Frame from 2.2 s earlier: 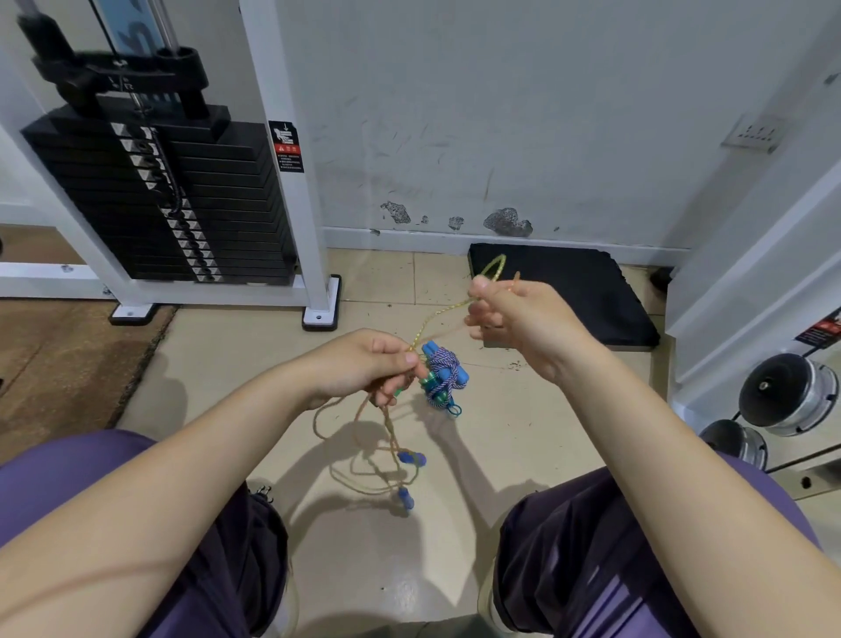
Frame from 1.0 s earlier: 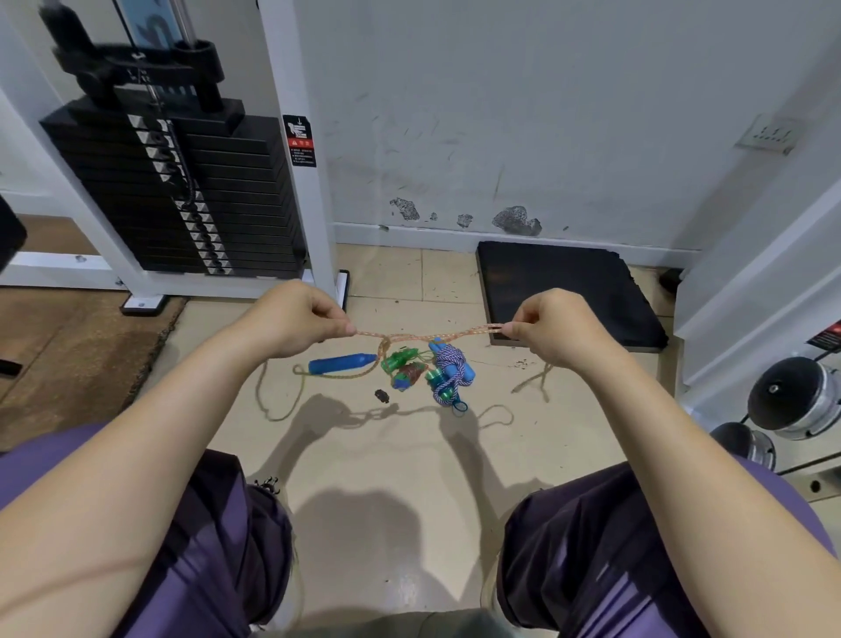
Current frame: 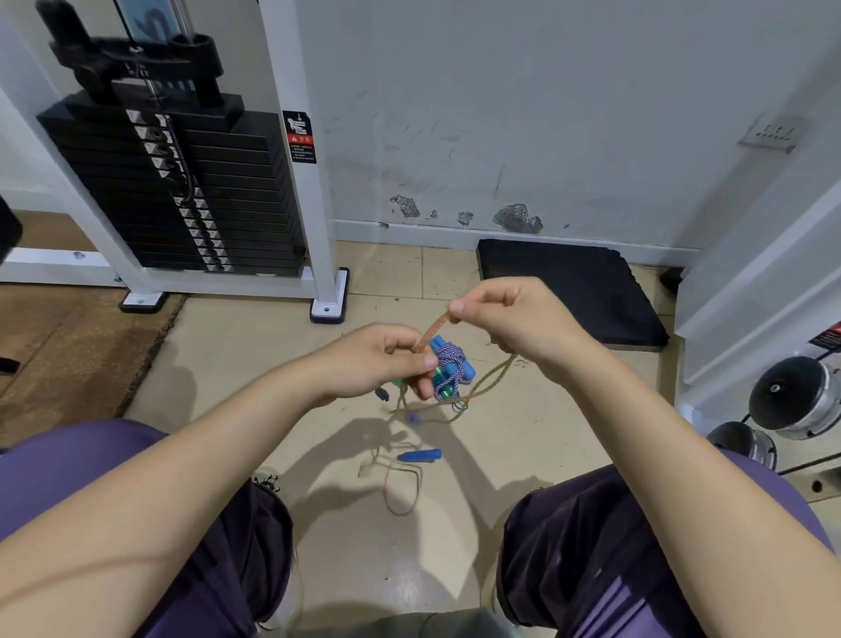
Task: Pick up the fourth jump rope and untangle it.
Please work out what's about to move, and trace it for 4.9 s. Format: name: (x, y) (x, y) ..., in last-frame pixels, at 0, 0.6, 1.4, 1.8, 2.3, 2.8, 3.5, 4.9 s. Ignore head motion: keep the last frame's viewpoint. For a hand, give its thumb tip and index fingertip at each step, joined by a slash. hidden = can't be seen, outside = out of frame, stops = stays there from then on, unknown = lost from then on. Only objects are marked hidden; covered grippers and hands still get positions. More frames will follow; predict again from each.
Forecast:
yellow-orange jump rope with blue handles: (418, 381) (404, 401) (366, 355) (383, 378) (380, 358) (385, 352) (382, 347) (375, 374)
left hand: (437, 361)/(431, 374) (432, 336)/(424, 365) (405, 312)/(402, 340) (423, 335)/(426, 367) (401, 335)/(404, 353) (412, 337)/(413, 353) (404, 335)/(404, 355) (404, 349)/(401, 360)
right hand: (451, 302)/(453, 316) (430, 350)/(435, 347) (477, 290)/(474, 285) (427, 353)/(429, 335) (505, 274)/(512, 270) (425, 346)/(438, 286) (440, 336)/(445, 315) (472, 288)/(474, 304)

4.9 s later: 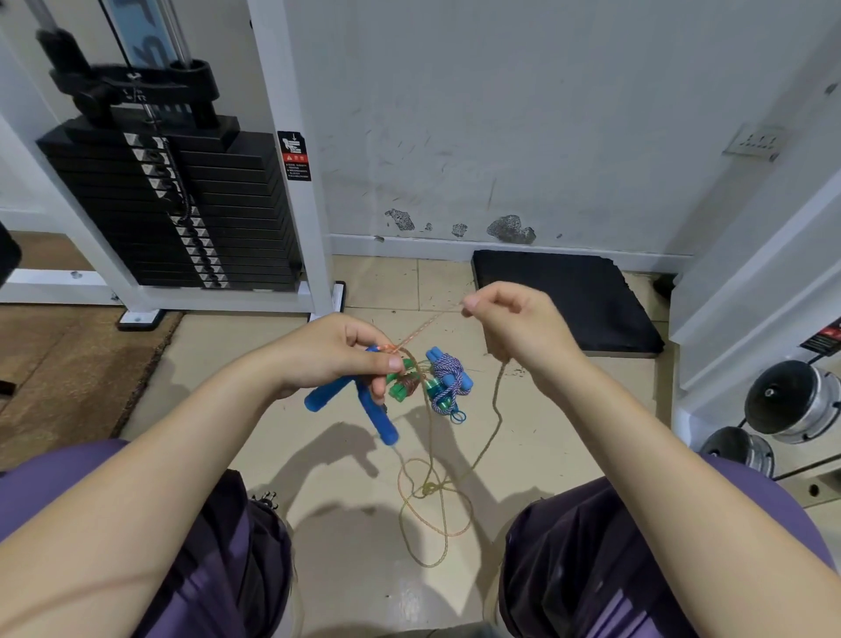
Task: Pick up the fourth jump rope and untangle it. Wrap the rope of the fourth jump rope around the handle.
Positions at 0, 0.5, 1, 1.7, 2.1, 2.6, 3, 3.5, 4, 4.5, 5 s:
yellow-orange jump rope with blue handles: (371, 388) (358, 398) (366, 394) (396, 367) (405, 359) (371, 282) (375, 301) (366, 286) (395, 359) (428, 389) (418, 346)
left hand: (399, 363)/(396, 374) (411, 384)/(416, 378) (413, 392)/(420, 375) (418, 386)/(413, 385) (414, 373)/(406, 389) (381, 287)/(379, 310) (386, 308)/(376, 325) (375, 284)/(376, 309) (415, 384)/(391, 387) (439, 370)/(423, 404) (419, 337)/(416, 350)
right hand: (465, 302)/(466, 317) (421, 371)/(428, 357) (422, 372)/(421, 353) (429, 352)/(432, 346) (443, 337)/(444, 335) (464, 321)/(478, 310) (435, 347)/(438, 331) (472, 302)/(460, 294) (424, 363)/(415, 358) (418, 353)/(428, 354) (423, 358)/(413, 324)

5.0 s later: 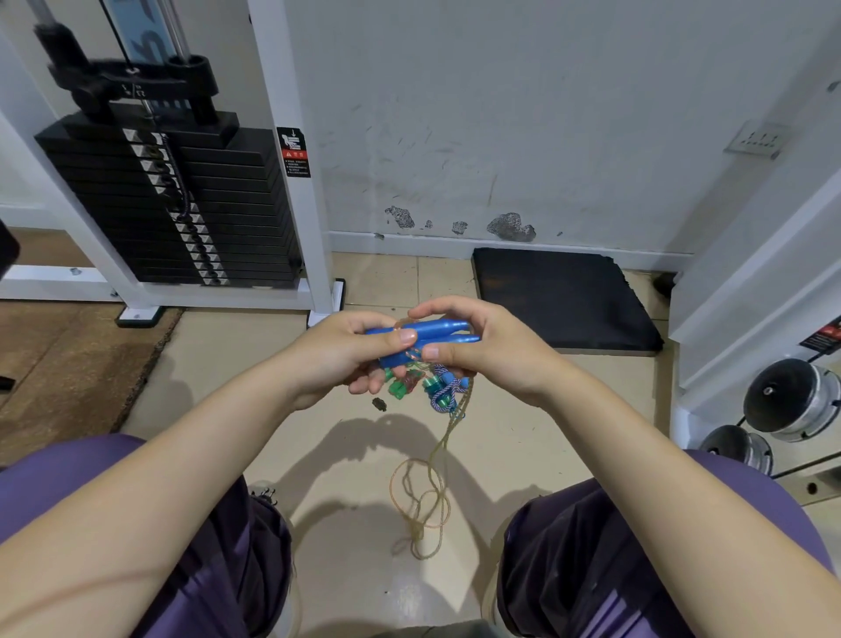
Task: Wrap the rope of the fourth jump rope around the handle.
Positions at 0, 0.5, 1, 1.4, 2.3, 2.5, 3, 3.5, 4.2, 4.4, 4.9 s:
yellow-orange jump rope with blue handles: (417, 342) (420, 344) (404, 290) (394, 271) (429, 361) (426, 362) (429, 351) (379, 274) (432, 360) (426, 376) (422, 354)
left hand: (417, 333)/(414, 347) (420, 345)/(409, 367) (390, 290)/(391, 311) (381, 272)/(365, 300) (433, 353)/(411, 373) (435, 343)/(407, 372) (429, 344)/(411, 363) (371, 262)/(371, 292) (436, 352)/(415, 370) (435, 365)/(413, 401) (428, 354)/(401, 376)
right hand: (421, 354)/(412, 320) (432, 353)/(417, 324) (416, 361)/(421, 318) (407, 346)/(401, 365) (433, 315)/(442, 336) (426, 315)/(431, 335) (430, 315)/(434, 324) (399, 348)/(386, 325) (423, 312)/(449, 340) (409, 327)/(435, 351) (419, 316)/(428, 337)

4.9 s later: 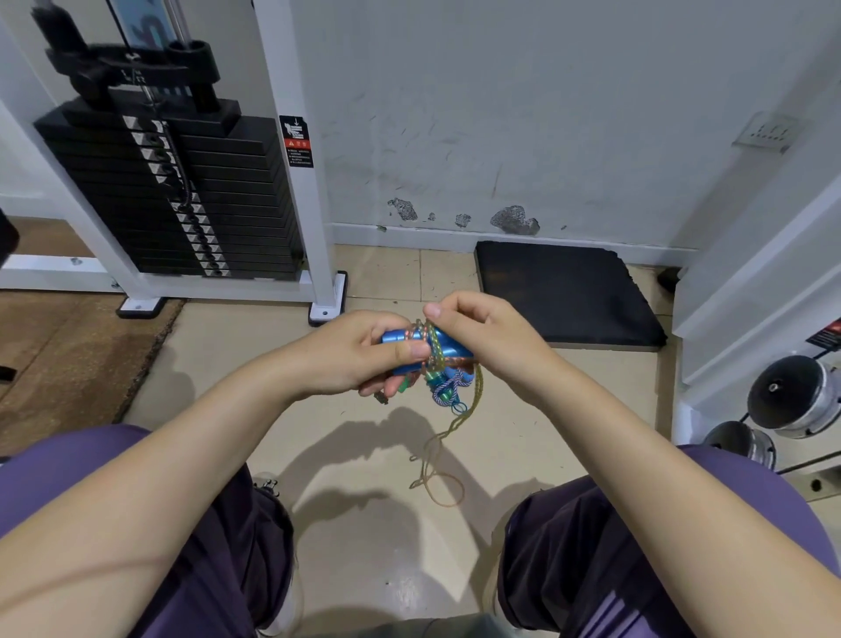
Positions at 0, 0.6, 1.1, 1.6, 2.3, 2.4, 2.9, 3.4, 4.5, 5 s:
yellow-orange jump rope with blue handles: (428, 347) (373, 269) (432, 364) (428, 327) (417, 350) (422, 359) (421, 321) (378, 259) (440, 349) (418, 363)
left hand: (435, 348)/(407, 370) (373, 269)/(369, 293) (434, 369)/(403, 382) (428, 330)/(409, 353) (417, 349)/(387, 368) (421, 359)/(393, 375) (416, 322)/(404, 341) (367, 261)/(371, 281) (432, 356)/(419, 366) (452, 369)/(408, 394)
right hand: (425, 309)/(434, 331) (414, 329)/(421, 348) (425, 331)/(443, 319) (438, 294)/(431, 299) (420, 330)/(441, 339) (420, 331)/(440, 334) (436, 303)/(435, 305) (429, 318)/(423, 337) (447, 301)/(451, 317) (424, 316)/(426, 330)

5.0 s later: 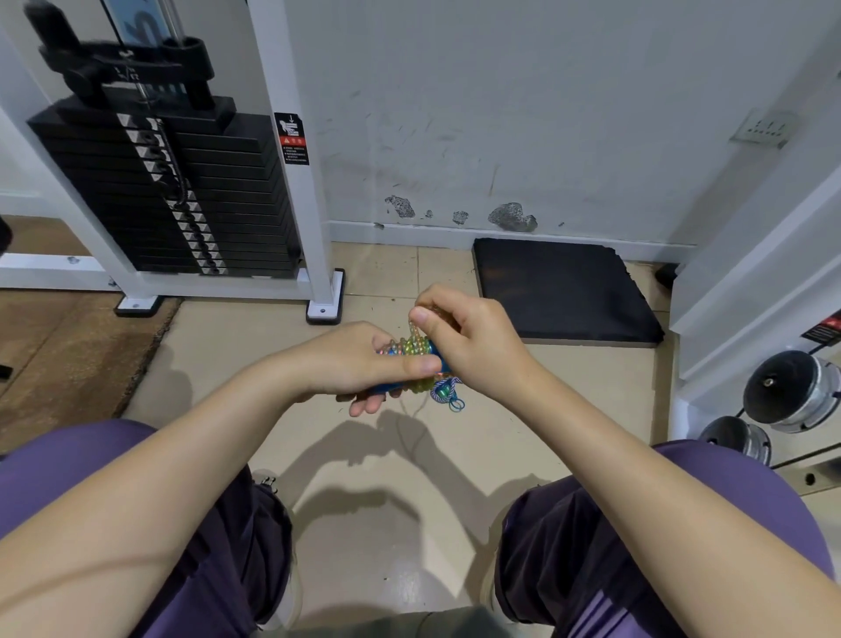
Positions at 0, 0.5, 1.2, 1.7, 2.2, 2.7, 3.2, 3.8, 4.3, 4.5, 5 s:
yellow-orange jump rope with blue handles: (411, 359) (392, 297) (368, 307) (410, 359) (408, 371) (398, 332) (339, 271) (355, 283) (376, 306) (379, 307) (386, 312)
left hand: (445, 365)/(402, 390) (425, 302)/(390, 324) (396, 306)/(357, 334) (436, 379)/(428, 375) (442, 365)/(429, 377) (435, 337)/(427, 301) (356, 251)/(351, 260) (376, 272)/(368, 281) (401, 294)/(392, 299) (403, 291)/(395, 301) (407, 287)/(405, 309)
right hand: (417, 312)/(420, 327) (429, 278)/(408, 308) (428, 312)/(436, 326) (412, 315)/(419, 333) (412, 325)/(432, 322) (438, 277)/(415, 321) (425, 323)/(429, 347) (440, 318)/(428, 302) (444, 295)/(437, 301) (440, 298)/(470, 291) (429, 314)/(449, 303)

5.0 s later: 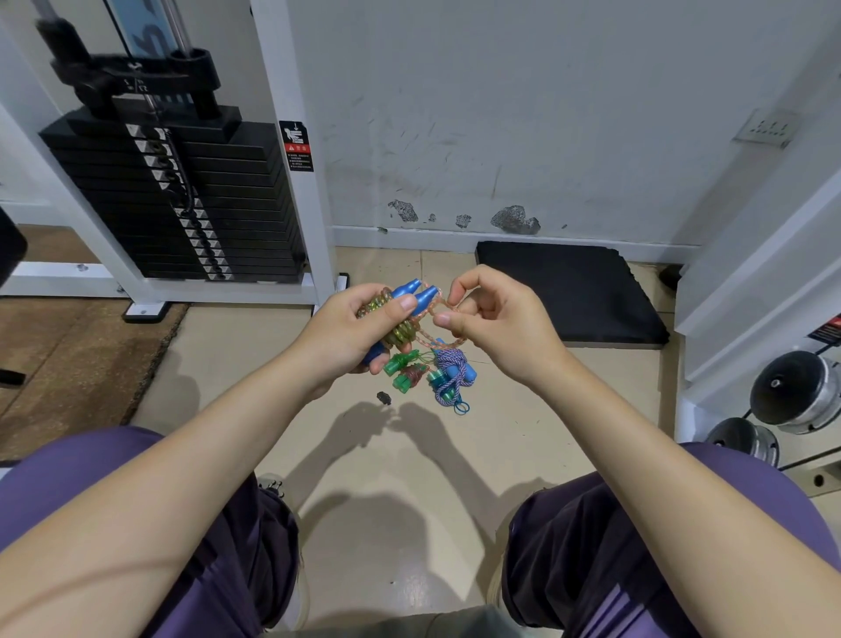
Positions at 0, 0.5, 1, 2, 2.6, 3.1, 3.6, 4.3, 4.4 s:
yellow-orange jump rope with blue handles: (392, 317) (396, 318) (403, 321) (394, 334) (395, 360) (366, 355) (397, 374) (404, 361) (405, 363)
left hand: (412, 292)/(410, 313) (405, 283)/(418, 303) (412, 286)/(420, 311) (426, 316)/(412, 332) (424, 350)/(402, 352) (387, 344)/(363, 350) (409, 364)/(393, 371) (415, 353)/(399, 358) (416, 355)/(394, 356)
right hand: (433, 318)/(453, 307) (449, 296)/(444, 293) (447, 293)/(447, 308) (432, 327)/(438, 327) (490, 285)/(493, 293) (455, 308)/(464, 313) (463, 337)/(472, 349) (438, 383)/(441, 371) (440, 387)/(442, 378)

